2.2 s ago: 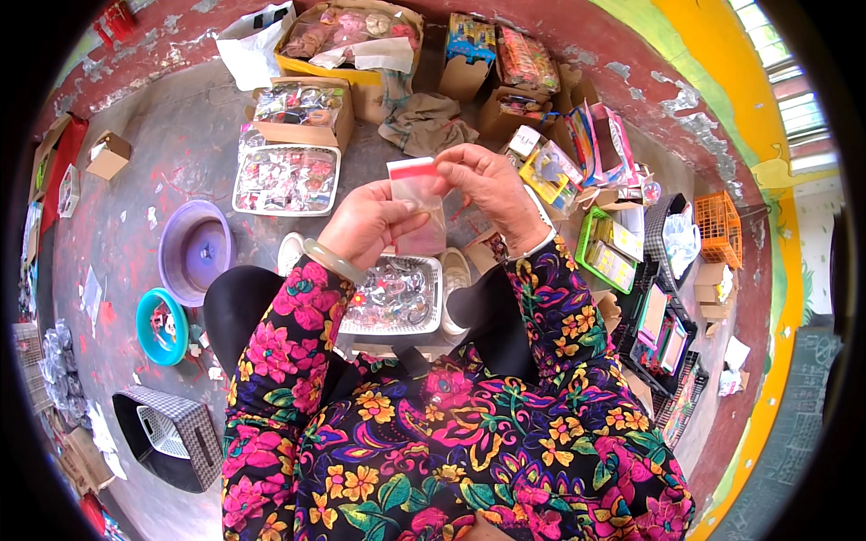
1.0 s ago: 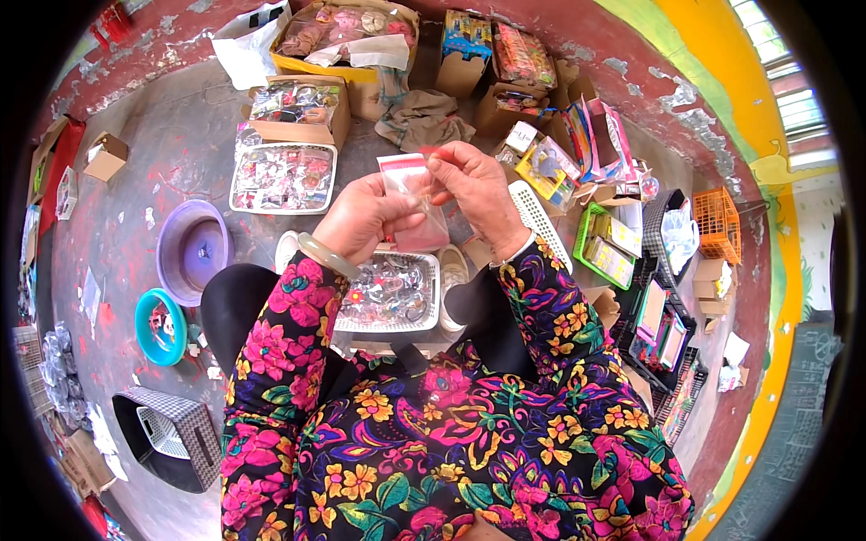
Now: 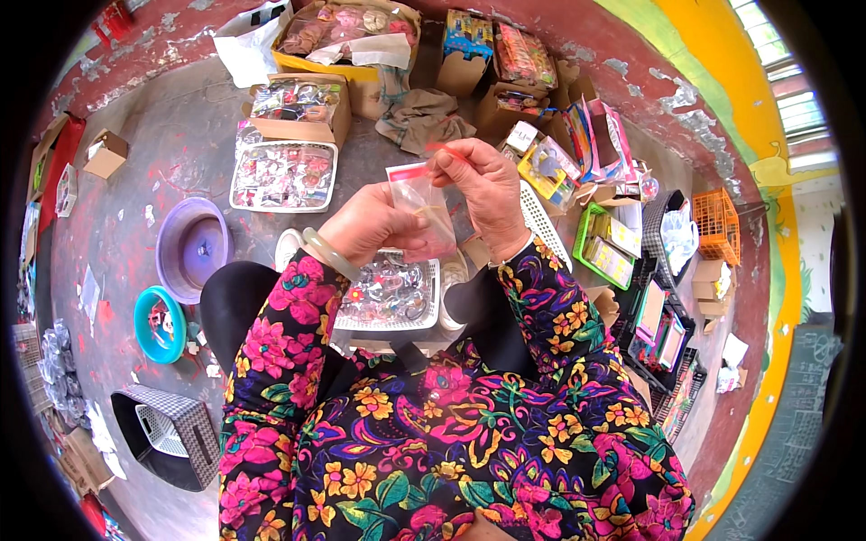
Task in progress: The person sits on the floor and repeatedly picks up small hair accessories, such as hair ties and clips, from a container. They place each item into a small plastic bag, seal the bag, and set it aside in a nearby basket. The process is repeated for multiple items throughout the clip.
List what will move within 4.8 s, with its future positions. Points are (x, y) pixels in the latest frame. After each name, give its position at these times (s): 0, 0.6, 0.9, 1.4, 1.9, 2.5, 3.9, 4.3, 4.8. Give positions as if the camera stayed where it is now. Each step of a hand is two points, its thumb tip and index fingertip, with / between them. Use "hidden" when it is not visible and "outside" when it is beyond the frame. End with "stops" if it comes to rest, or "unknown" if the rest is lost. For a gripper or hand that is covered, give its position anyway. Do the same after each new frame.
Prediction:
bundle of clear plastic bags with red strips: (422, 212) (398, 167) (392, 155) (407, 172) (420, 195) (426, 194) (415, 167) (452, 181) (530, 192)
single clear plastic bag with red strip: hidden (471, 197) (482, 229) (495, 219) (501, 231) (485, 228) (499, 228) (523, 236) (587, 254)
left hand: (427, 216)/(433, 202) (403, 178)/(409, 156) (386, 152)/(396, 145) (402, 176)/(409, 157) (419, 180)/(431, 178) (412, 172)/(426, 165) (388, 162)/(386, 159) (425, 173)/(426, 171) (430, 171)/(423, 174)
right hand: (446, 155)/(439, 155) (464, 153)/(452, 165) (430, 174)/(424, 174) (468, 155)/(458, 153) (454, 172)/(448, 175) (443, 165)/(438, 169) (459, 162)/(449, 151) (496, 187)/(484, 181) (566, 208)/(555, 196)

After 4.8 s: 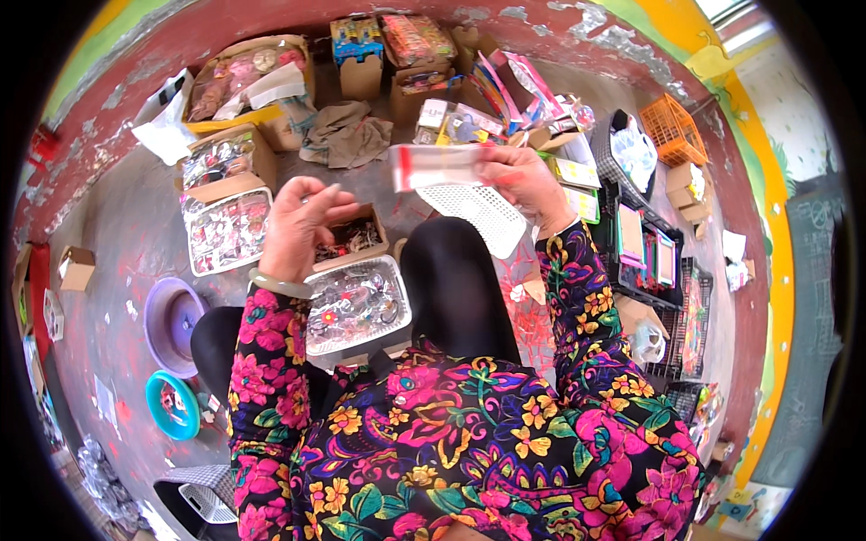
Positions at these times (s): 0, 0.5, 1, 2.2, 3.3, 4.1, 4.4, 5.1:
bundle of clear plastic bags with red strips: (441, 166) (478, 210) (469, 203) stops
single clear plastic bag with red strip: (521, 206) (492, 232) (460, 123) (336, 208) (319, 204) (321, 205) (317, 205) (328, 201)
left hand: (330, 186)/(326, 191) (328, 197)/(331, 204) (319, 188)/(328, 189) (321, 210)/(327, 204) (299, 191)/(311, 177) (304, 193)/(313, 175) (302, 193)/(311, 179) (318, 200)/(316, 177)
right hand: (483, 169)/(469, 160) (486, 222)/(488, 222) (483, 120)/(464, 122) (344, 180)/(339, 175) (322, 203)/(317, 185) (318, 206)/(314, 190) (314, 214)/(312, 204) (329, 215)/(326, 212)

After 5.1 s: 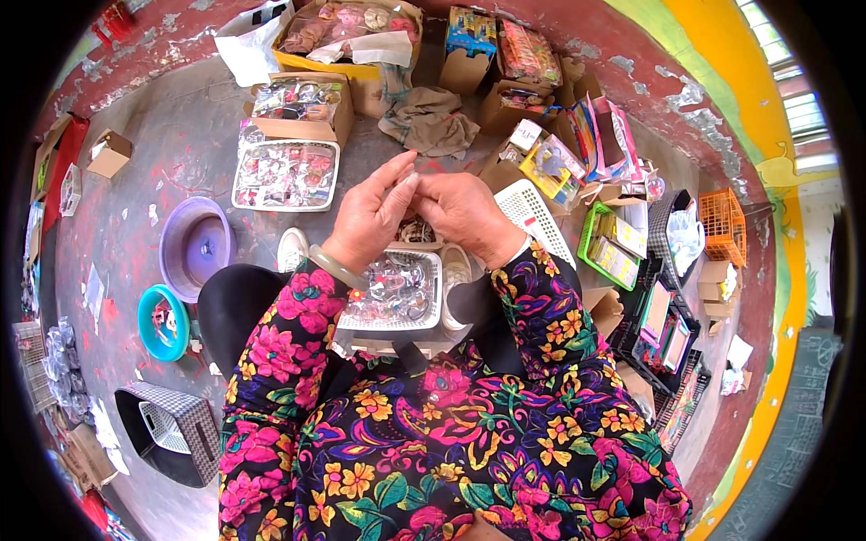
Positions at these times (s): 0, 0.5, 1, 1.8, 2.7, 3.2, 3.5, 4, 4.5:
single clear plastic bag with red strip: (417, 187) (409, 197) (401, 192) (351, 162) (307, 183) (308, 182) (322, 171) (335, 163) (403, 201)
black hair tie with red bead: hidden hidden hidden hidden hidden hidden (409, 214) (408, 154) (427, 145)
left hand: (408, 181)/(411, 158) (406, 190)/(411, 170) (408, 185)/(408, 176) (332, 159)/(350, 152) (287, 190)/(309, 167) (303, 186)/(323, 171) (306, 173)/(324, 156) (322, 166)/(339, 154) (369, 182)/(398, 183)
right hand: (413, 201)/(409, 197) (423, 196)/(404, 180) (422, 192)/(406, 171) (425, 154)/(414, 130) (402, 231)/(399, 226) (399, 221)/(401, 223) (402, 206)/(404, 209) (436, 147)/(425, 150) (452, 123)/(429, 125)

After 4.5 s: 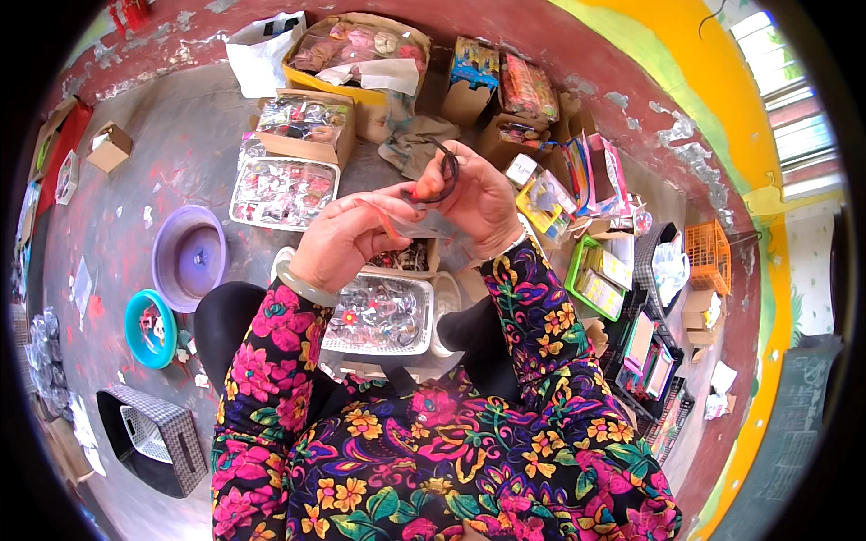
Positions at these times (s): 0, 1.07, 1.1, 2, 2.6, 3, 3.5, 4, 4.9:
single clear plastic bag with red strip: (413, 227) (411, 221) (410, 220) (402, 226) (418, 250) (418, 245) (418, 241) (421, 256) (411, 221)
black hair tie with red bead: (438, 176) (433, 215) (431, 213) (395, 212) (414, 230) (424, 227) (424, 230) (417, 243) (392, 197)
left hand: (382, 207)/(409, 211) (376, 200)/(402, 194) (378, 201)/(403, 195) (385, 213)/(391, 210) (414, 236)/(420, 226) (409, 236)/(416, 230) (416, 235)/(422, 222) (424, 251)/(428, 240) (405, 214)/(413, 197)
right hand: (464, 157)/(442, 158) (413, 189)/(401, 187) (412, 190)/(400, 190) (410, 210)/(406, 204) (424, 225)/(410, 209) (439, 226)/(429, 216) (435, 220)/(426, 217) (424, 228)/(419, 213) (417, 194)/(416, 196)

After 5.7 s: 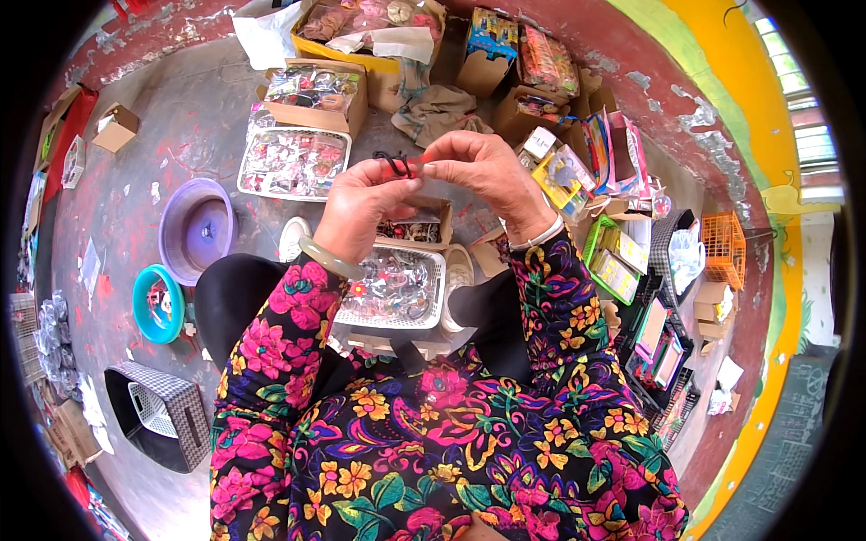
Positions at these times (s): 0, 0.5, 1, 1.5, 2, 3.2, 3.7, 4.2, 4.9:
single clear plastic bag with red strip: (410, 183) (410, 182) (411, 178) (409, 158) (415, 191) (394, 172) (409, 163) (406, 164) (411, 173)
black hair tie with red bead: (395, 165) (391, 160) (397, 156) (405, 149) (423, 188) (397, 171) (412, 168) (411, 166) (414, 180)
left hand: (409, 180)/(414, 169) (408, 178)/(413, 169) (411, 177)/(413, 157) (388, 158)/(399, 145) (402, 169)/(418, 168) (380, 149)/(392, 143) (389, 151)/(401, 149) (396, 163)/(411, 151) (406, 168)/(420, 160)
right hand: (431, 169)/(426, 162) (425, 176)/(424, 167) (427, 169)/(425, 172) (433, 157)/(432, 159) (438, 149)/(430, 148) (423, 164)/(421, 165) (436, 143)/(429, 150) (435, 157)/(432, 128) (424, 174)/(421, 158)

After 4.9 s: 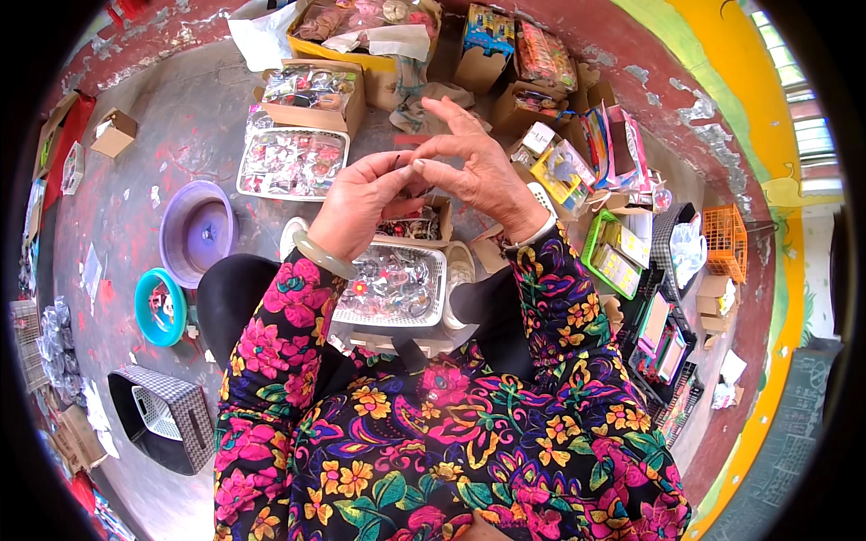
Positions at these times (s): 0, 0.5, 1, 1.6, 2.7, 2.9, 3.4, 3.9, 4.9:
single clear plastic bag with red strip: (410, 170) (412, 179) (412, 173) (413, 173) (411, 171) (409, 167) (396, 156) (400, 163) (414, 196)
black hair tie with red bead: (413, 177) (416, 186) (416, 181) (417, 183) (414, 184) (410, 180) (400, 165) (403, 174) hidden
left hand: (405, 166)/(418, 157) (410, 174)/(425, 165) (404, 170)/(417, 157) (402, 167)/(418, 160) (386, 154)/(411, 151) (382, 151)/(407, 145) (365, 141)/(390, 130) (381, 152)/(402, 143) (409, 173)/(414, 161)
right hand: (423, 171)/(419, 156) (421, 162)/(409, 161) (431, 143)/(415, 150) (423, 161)/(418, 154) (442, 127)/(432, 146) (437, 131)/(432, 145) (416, 170)/(415, 176) (436, 145)/(431, 130) (422, 165)/(422, 161)

